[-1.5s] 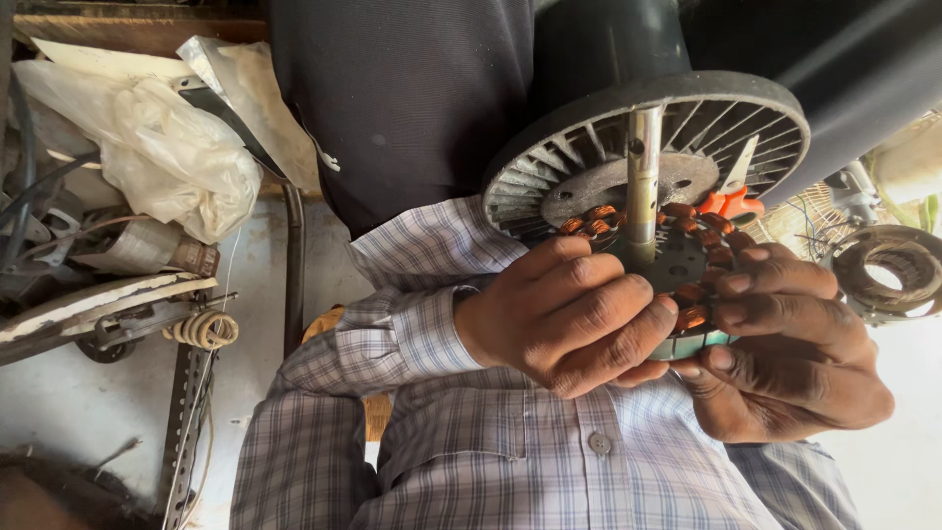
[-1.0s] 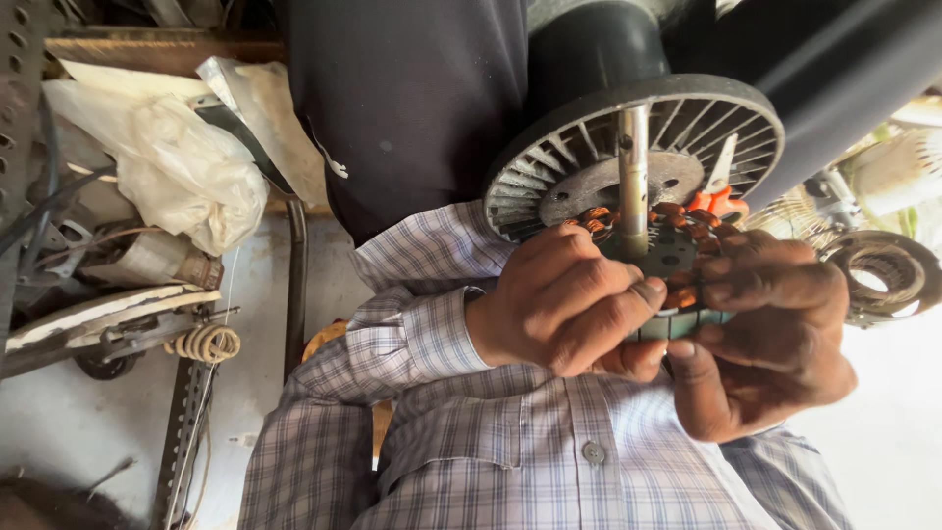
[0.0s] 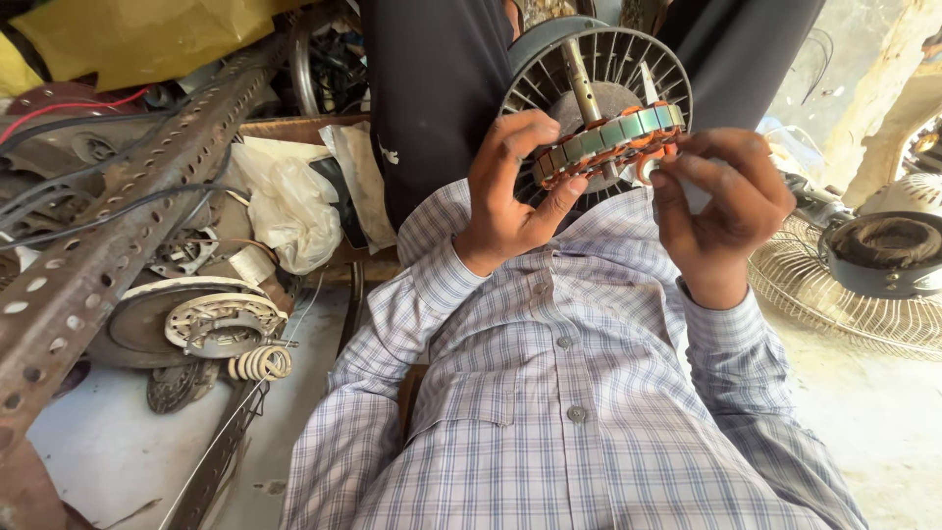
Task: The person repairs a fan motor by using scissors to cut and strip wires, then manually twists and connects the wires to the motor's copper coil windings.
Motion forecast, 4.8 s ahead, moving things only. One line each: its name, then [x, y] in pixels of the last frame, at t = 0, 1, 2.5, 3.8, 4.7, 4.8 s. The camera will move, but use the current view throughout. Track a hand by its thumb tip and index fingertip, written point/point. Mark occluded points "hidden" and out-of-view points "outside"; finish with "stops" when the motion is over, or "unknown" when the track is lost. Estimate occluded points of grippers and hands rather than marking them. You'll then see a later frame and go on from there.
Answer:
green motor stator with copper coils and shaft: [608, 146] [602, 157] [604, 132] [505, 174] [629, 164] [625, 182]
orange-handled scissors: [656, 135] [729, 142] [654, 160] [582, 240] [669, 138] [667, 142]
left hand: [582, 175]/[553, 128] [583, 166]/[574, 133] [578, 156]/[571, 127] [465, 178]/[486, 195] [577, 179]/[590, 153] [556, 178]/[560, 151]
right hand: [651, 164]/[670, 159] [726, 188]/[759, 159] [679, 184]/[692, 163] [668, 271]/[654, 224] [684, 173]/[704, 151] [686, 178]/[699, 156]

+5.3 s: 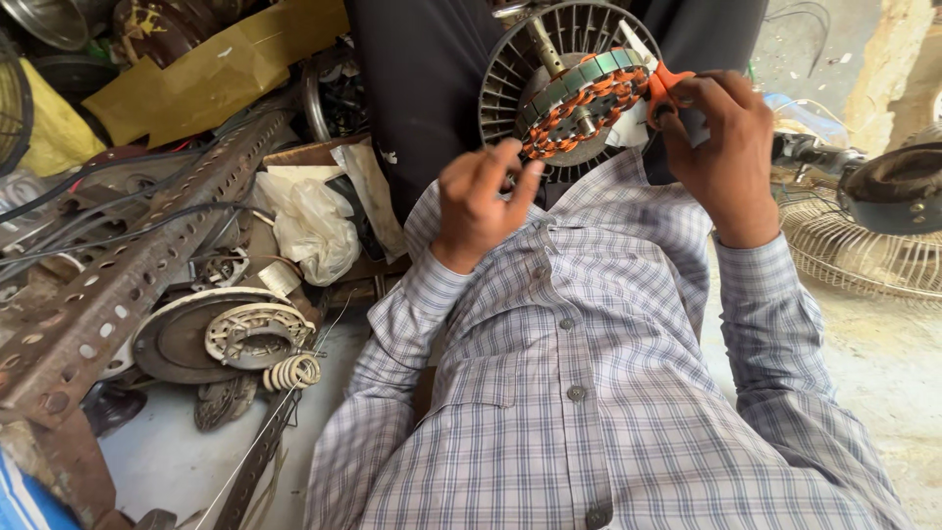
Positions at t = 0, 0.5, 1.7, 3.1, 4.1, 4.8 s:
orange-handled scissors: [659, 78] [696, 102] [636, 190] [591, 224] [626, 137] [594, 210]
small white insulation paper piece: hidden hidden [587, 161] [553, 175] hidden hidden
small white insulation paper piece: hidden hidden hidden hidden [600, 145] [570, 155]
left hand: [535, 159]/[522, 144] [603, 147]/[604, 145] [591, 166]/[587, 165] [552, 183]/[554, 191] [539, 173]/[529, 167] [565, 162]/[570, 165]
right hand: [664, 110]/[676, 100] [661, 128]/[681, 99] [616, 216]/[631, 183] [576, 251]/[579, 222] [607, 138]/[624, 121] [576, 250]/[575, 211]

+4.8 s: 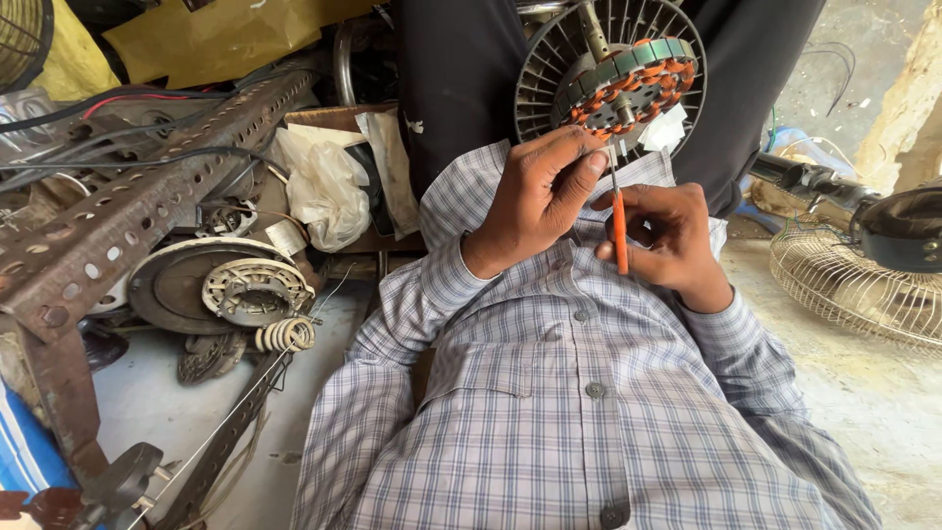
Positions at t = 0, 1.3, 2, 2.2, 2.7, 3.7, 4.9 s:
orange-handled scissors: [618, 211] [695, 134] [684, 140] [705, 132] [687, 141] [611, 207] [723, 103]
small white insulation paper piece: [608, 147] [532, 129] [531, 136] [526, 131] hidden hidden hidden
small white insulation paper piece: hidden hidden hidden [679, 136] [627, 165] [596, 145] hidden
left hand: [603, 153]/[606, 158] [525, 118]/[515, 121] [536, 142]/[521, 141] [543, 152]/[530, 151] [623, 176]/[620, 175] [590, 155]/[594, 163] [539, 152]/[528, 155]
right hand: [594, 248]/[599, 209] [683, 143]/[705, 123] [683, 145]/[694, 125] [683, 141]/[711, 112] [635, 175]/[660, 140] [587, 241]/[598, 211] [685, 108]/[713, 94]

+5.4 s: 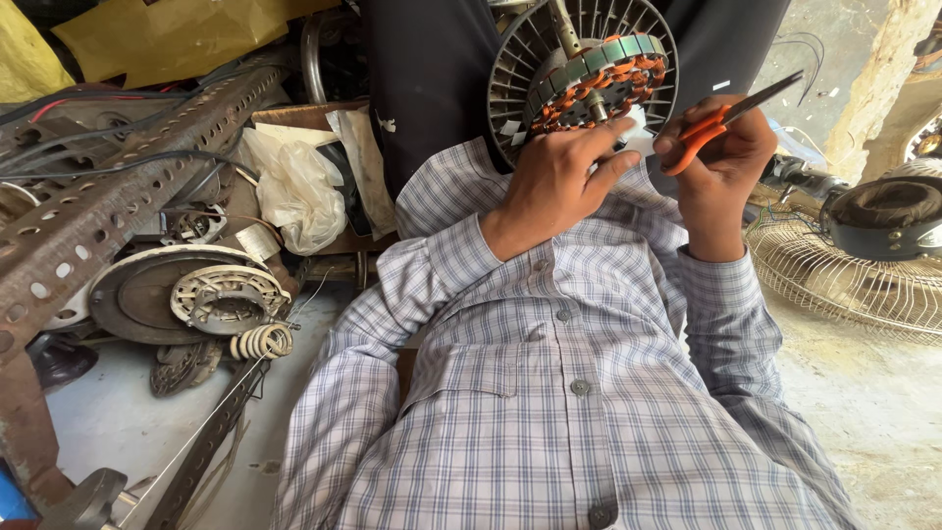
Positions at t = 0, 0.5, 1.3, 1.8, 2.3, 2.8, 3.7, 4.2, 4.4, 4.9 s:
orange-handled scissors: [715, 124] [696, 126] [596, 214] [696, 128] [661, 110] [729, 101] [593, 202] [627, 186] [680, 114] [711, 116]
small white insulation paper piece: [636, 144] [588, 151] [579, 153] [520, 130] [511, 122] [503, 123] hidden hidden hidden hidden
small white insulation paper piece: hidden hidden hidden hidden hidden [664, 129] [584, 139] [563, 147] [510, 121] hidden
left hand: [637, 159]/[629, 125] [589, 152]/[584, 168] [578, 162]/[584, 171] [518, 131]/[517, 134] [504, 124]/[490, 135] [571, 178]/[560, 168] [577, 142]/[579, 151] [559, 148]/[556, 169] [509, 116]/[499, 128] [556, 164]/[540, 162]
right hand: [672, 132]/[694, 121] [643, 139]/[671, 126] [570, 249]/[581, 220] [653, 147]/[669, 124] [651, 124]/[668, 97] [677, 118]/[704, 95] [568, 238]/[573, 203] [597, 203]/[610, 179] [657, 129]/[682, 96] [673, 124]/[691, 112]

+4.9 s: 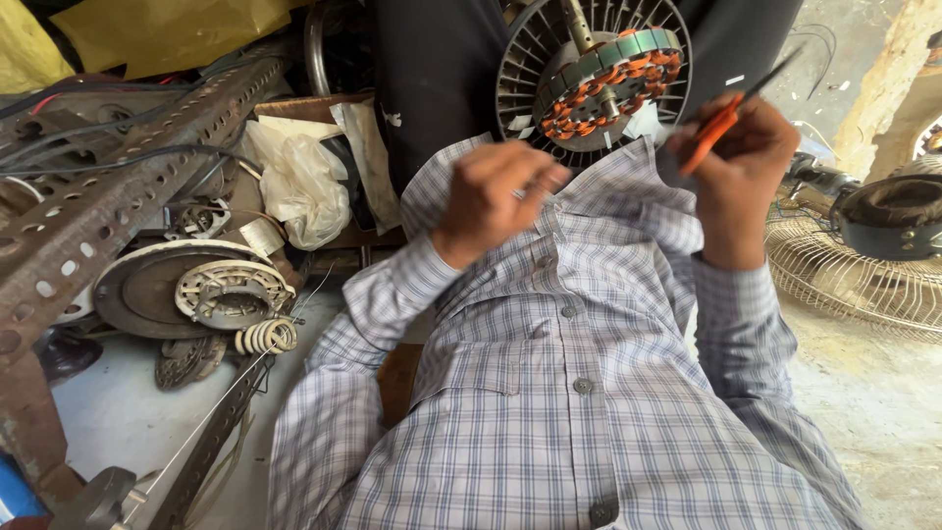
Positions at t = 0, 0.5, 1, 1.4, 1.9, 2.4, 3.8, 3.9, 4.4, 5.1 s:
orange-handled scissors: [721, 121] [617, 207] [603, 209] [656, 186] [686, 105] [692, 123] [660, 173] [619, 211] [599, 213] [705, 128]
small white insulation paper piece: [662, 135] [586, 147] [594, 149] [562, 143] [521, 115] hidden hidden hidden hidden hidden
small white insulation paper piece: hidden hidden hidden hidden hidden [661, 106] [602, 159] [589, 148] [592, 150] [521, 121]
left hand: [563, 167]/[547, 165] [581, 149]/[580, 159] [590, 151]/[589, 157] [562, 144]/[562, 155] [518, 113]/[501, 126] [605, 187]/[590, 175] [596, 157]/[594, 162] [584, 151]/[587, 157] [587, 156]/[588, 163] [530, 134]/[517, 141]
right hand: [681, 128]/[701, 117] [592, 238]/[594, 203] [578, 245]/[579, 209] [627, 194]/[638, 176] [664, 114]/[683, 100] [681, 110]/[694, 100] [614, 193]/[630, 161] [593, 232]/[596, 198] [571, 248]/[574, 206] [669, 137]/[693, 112]

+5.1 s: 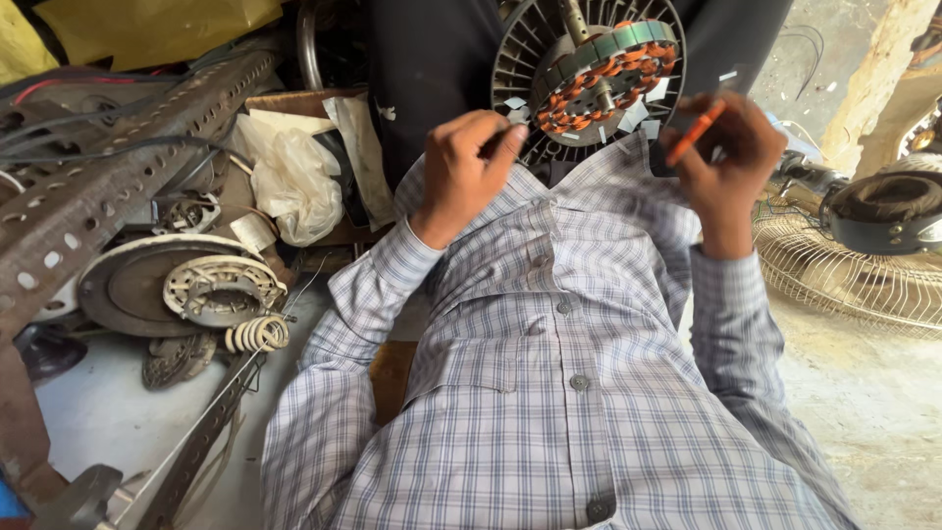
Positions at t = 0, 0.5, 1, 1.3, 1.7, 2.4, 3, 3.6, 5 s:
orange-handled scissors: [701, 124] [689, 90] [681, 165] [618, 199] [604, 197] [602, 192] [668, 109] [656, 120] [659, 118]
small white insulation paper piece: hidden hidden [632, 159] [601, 135] [598, 132] [592, 130] [544, 153] [530, 147] [596, 184]
left hand: [527, 129]/[514, 136] [524, 140]/[497, 143] [631, 166]/[627, 157] [593, 133]/[592, 135] [587, 127]/[589, 130] [589, 134]/[593, 141] [550, 157]/[543, 151] [528, 152]/[530, 150] [593, 187]/[592, 184]
right hand: [665, 133]/[689, 107] [668, 96]/[686, 85] [636, 170]/[661, 155] [586, 228]/[591, 191] [579, 228]/[584, 190] [581, 231]/[583, 195] [655, 119]/[673, 118] [657, 136]/[678, 129] [593, 204]/[602, 181]

